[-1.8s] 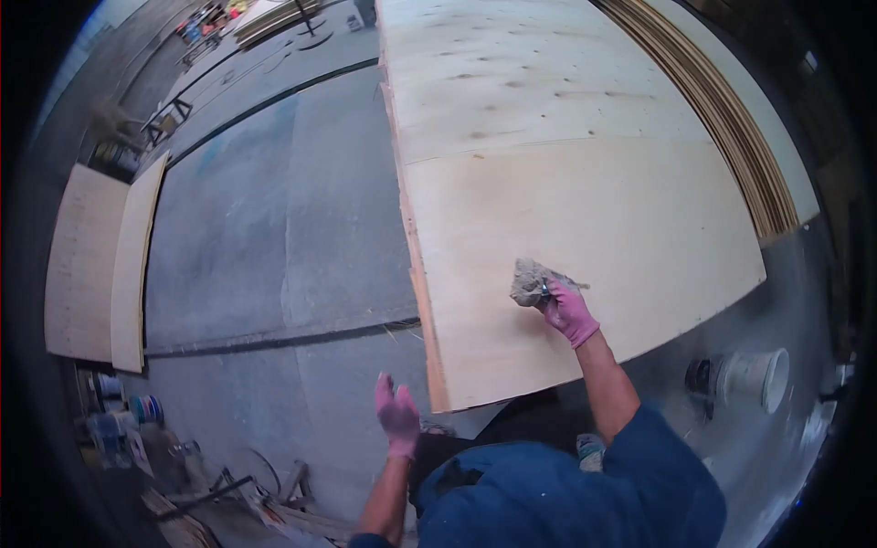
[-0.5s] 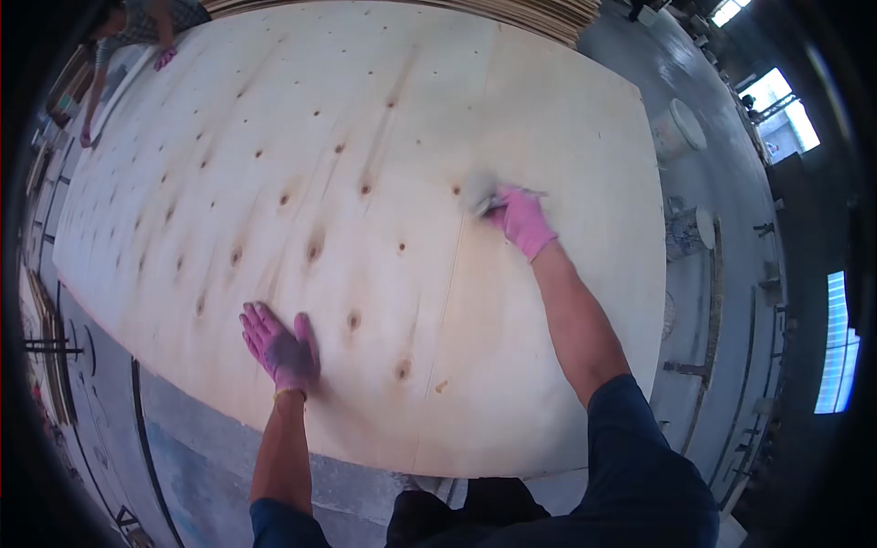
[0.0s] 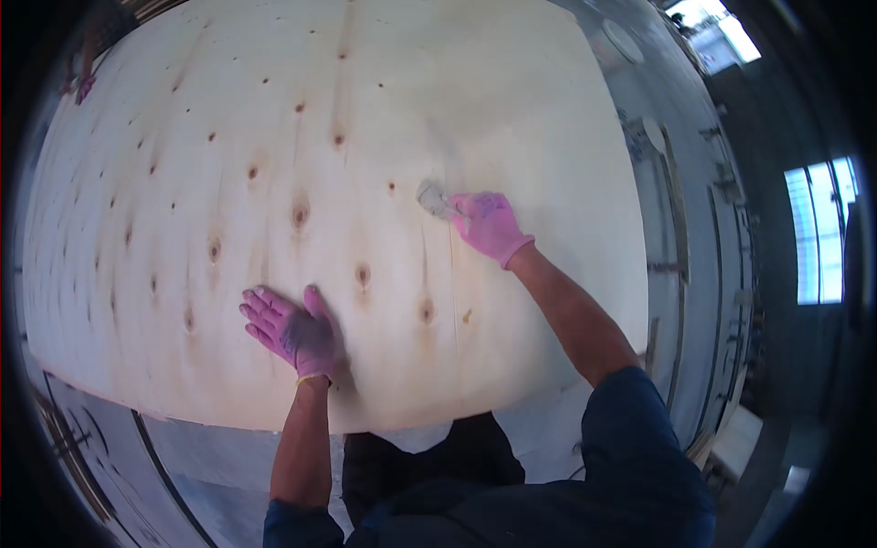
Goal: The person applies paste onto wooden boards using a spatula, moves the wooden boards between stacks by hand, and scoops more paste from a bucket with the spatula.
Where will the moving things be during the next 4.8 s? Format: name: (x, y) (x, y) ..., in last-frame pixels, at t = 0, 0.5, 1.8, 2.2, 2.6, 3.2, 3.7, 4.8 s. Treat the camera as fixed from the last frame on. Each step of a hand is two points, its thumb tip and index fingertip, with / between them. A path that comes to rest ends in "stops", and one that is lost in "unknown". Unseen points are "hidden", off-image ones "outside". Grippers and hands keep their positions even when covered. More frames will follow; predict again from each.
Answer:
paste-covered metal spatula: (443, 204) (450, 294) (284, 381) (227, 410) (412, 365) (283, 423) (111, 210) (104, 391)
left hand: (305, 294)/(257, 289) (193, 350)/(165, 335) (98, 347)/(83, 335) (98, 349)/(82, 337) (97, 344)/(85, 333) (100, 346)/(87, 335) (56, 297)/(47, 288) (46, 337)/(39, 326)
right hand: (454, 219)/(452, 203) (456, 293)/(455, 278) (281, 386)/(292, 376) (229, 416)/(238, 405) (425, 365)/(428, 356) (287, 433)/(289, 425) (108, 227)/(116, 206) (104, 392)/(102, 382)

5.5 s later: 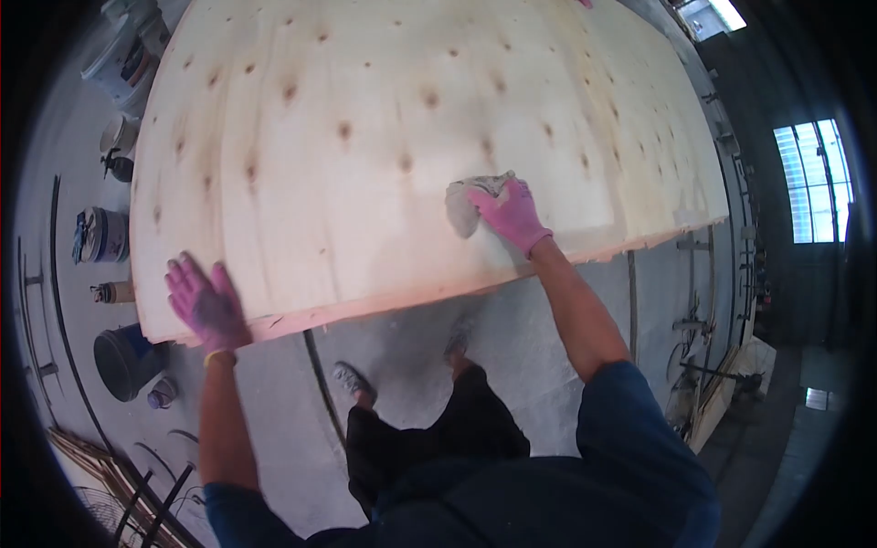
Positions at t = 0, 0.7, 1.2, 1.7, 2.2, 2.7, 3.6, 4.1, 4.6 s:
paste-covered metal spatula: (473, 196) (250, 60) (204, 148) (209, 245) (155, 299) (168, 209) outside hidden outside
left hand: (215, 269)/(181, 256) (146, 208)/(124, 201) (147, 210)/(126, 202) (142, 232)/(130, 208) (143, 239)/(136, 211) (69, 248)/(77, 248) outside unknown
right hand: (472, 210)/(482, 209) (256, 48)/(259, 50) (209, 153)/(213, 144) (216, 248)/(213, 230) (154, 306)/(160, 292) (163, 209)/(178, 206) outside unknown

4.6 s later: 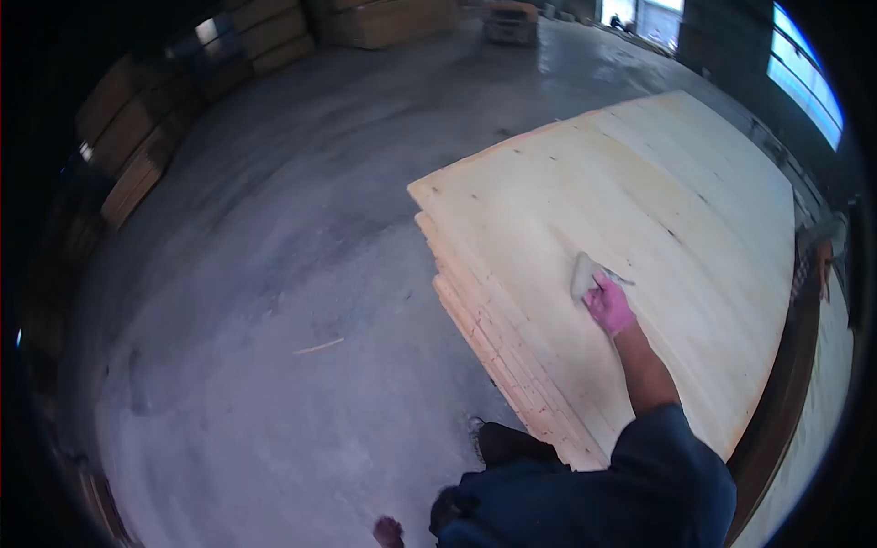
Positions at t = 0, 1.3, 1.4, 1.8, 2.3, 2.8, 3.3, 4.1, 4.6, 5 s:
paste-covered metal spatula: (592, 275) (508, 187) (476, 174) (464, 182) (473, 182) (562, 142) (688, 198) (626, 142) (612, 117) (641, 108)
left hand: (389, 511)/(391, 508) (471, 134)/(467, 136) (499, 125)/(499, 128) (585, 152)/(598, 149) (623, 155)/(634, 152) (626, 149)/(643, 148) (668, 140)/(675, 135) (666, 120)/(673, 118) (664, 121)/(672, 118) (684, 118)/(691, 116)
right hand: (602, 277)/(598, 273) (509, 184)/(514, 191) (474, 171)/(482, 179) (460, 178)/(470, 189) (474, 179)/(471, 188) (563, 142)/(563, 147) (692, 194)/(691, 204) (623, 139)/(627, 144) (610, 115)/(612, 117) (641, 106)/(642, 109)

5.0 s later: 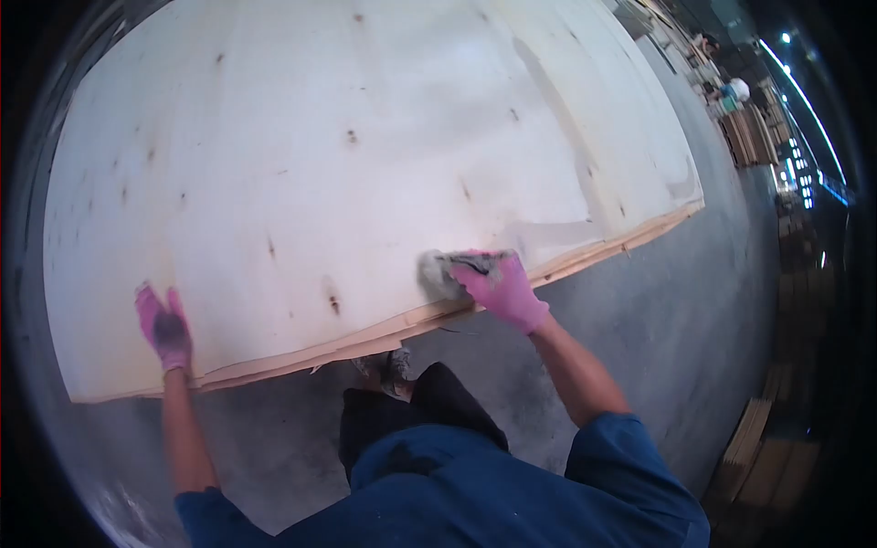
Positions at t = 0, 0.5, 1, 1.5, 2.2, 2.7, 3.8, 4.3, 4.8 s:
paste-covered metal spatula: (452, 269) (324, 261) (225, 249) (187, 91) (189, 244) (186, 378) (84, 342) (62, 362) (61, 374)
left hand: (178, 291)/(151, 283) (153, 312)/(128, 310) (122, 266)/(103, 248) (94, 249)/(80, 245) (78, 337)/(67, 330) (78, 342)/(68, 337) (61, 362)/(58, 352) (64, 379)/(65, 370) (46, 328)/(49, 322)
right hand: (456, 271)/(454, 262) (328, 264)/(327, 253) (219, 243)/(225, 238) (181, 85)/(192, 82) (193, 250)/(196, 238) (195, 389)/(182, 373) (81, 343)/(85, 335) (60, 361)/(62, 355) (60, 374)/(62, 369)

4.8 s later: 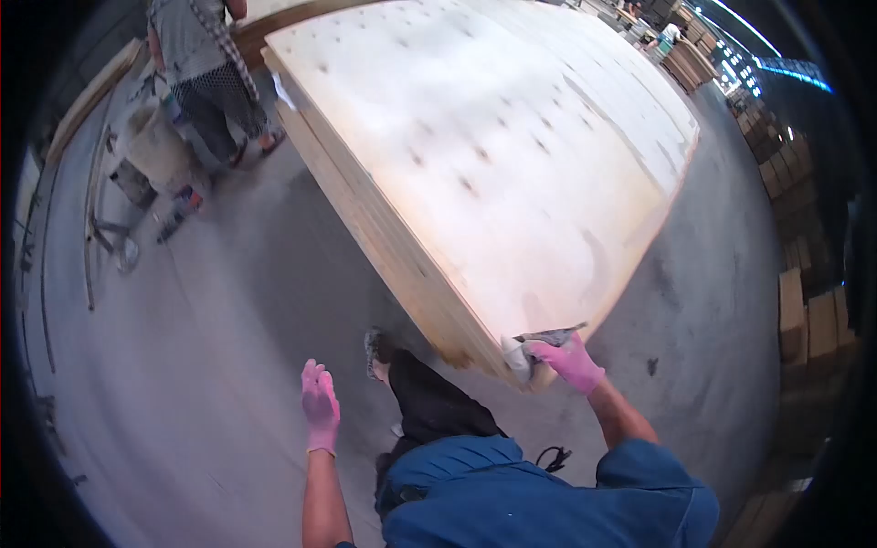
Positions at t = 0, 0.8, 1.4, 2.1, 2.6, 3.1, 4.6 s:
paste-covered metal spatula: (530, 347) (352, 105) (356, 11) (379, 13) (368, 6) (354, 11) (355, 5)
left hand: (320, 375)/(314, 364) (215, 349)/(220, 361) (166, 148)/(168, 153) (231, 26)/(233, 31) (286, 16)/(291, 19) (303, 23)/(308, 27) outside
right hand: (531, 347)/(528, 337) (354, 97)/(352, 100) (360, 7)/(362, 8) (381, 10)/(386, 11) (372, 2)/(377, 4) (333, 12)/(338, 19) (355, 1)/(351, 7)

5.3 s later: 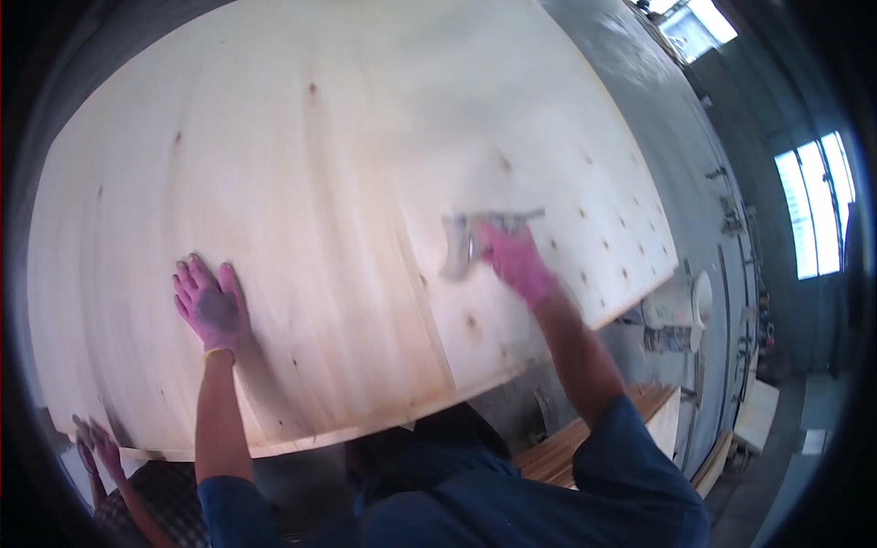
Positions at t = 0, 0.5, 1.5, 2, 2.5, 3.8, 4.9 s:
paste-covered metal spatula: (471, 234) (369, 70) (417, 293) (370, 411) (235, 376) (137, 451) (612, 444)
left hand: (225, 274)/(193, 259) (212, 256)/(180, 241) (314, 484)/(317, 470) (282, 487)/(283, 474) (181, 486)/(182, 475) (152, 483)/(153, 474) (534, 307)/(533, 269)
right hand: (473, 239)/(473, 224) (369, 55)/(378, 50) (423, 301)/(422, 283) (373, 419)/(372, 406) (230, 380)/(247, 366) (135, 454)/(137, 445) (617, 447)/(614, 433)

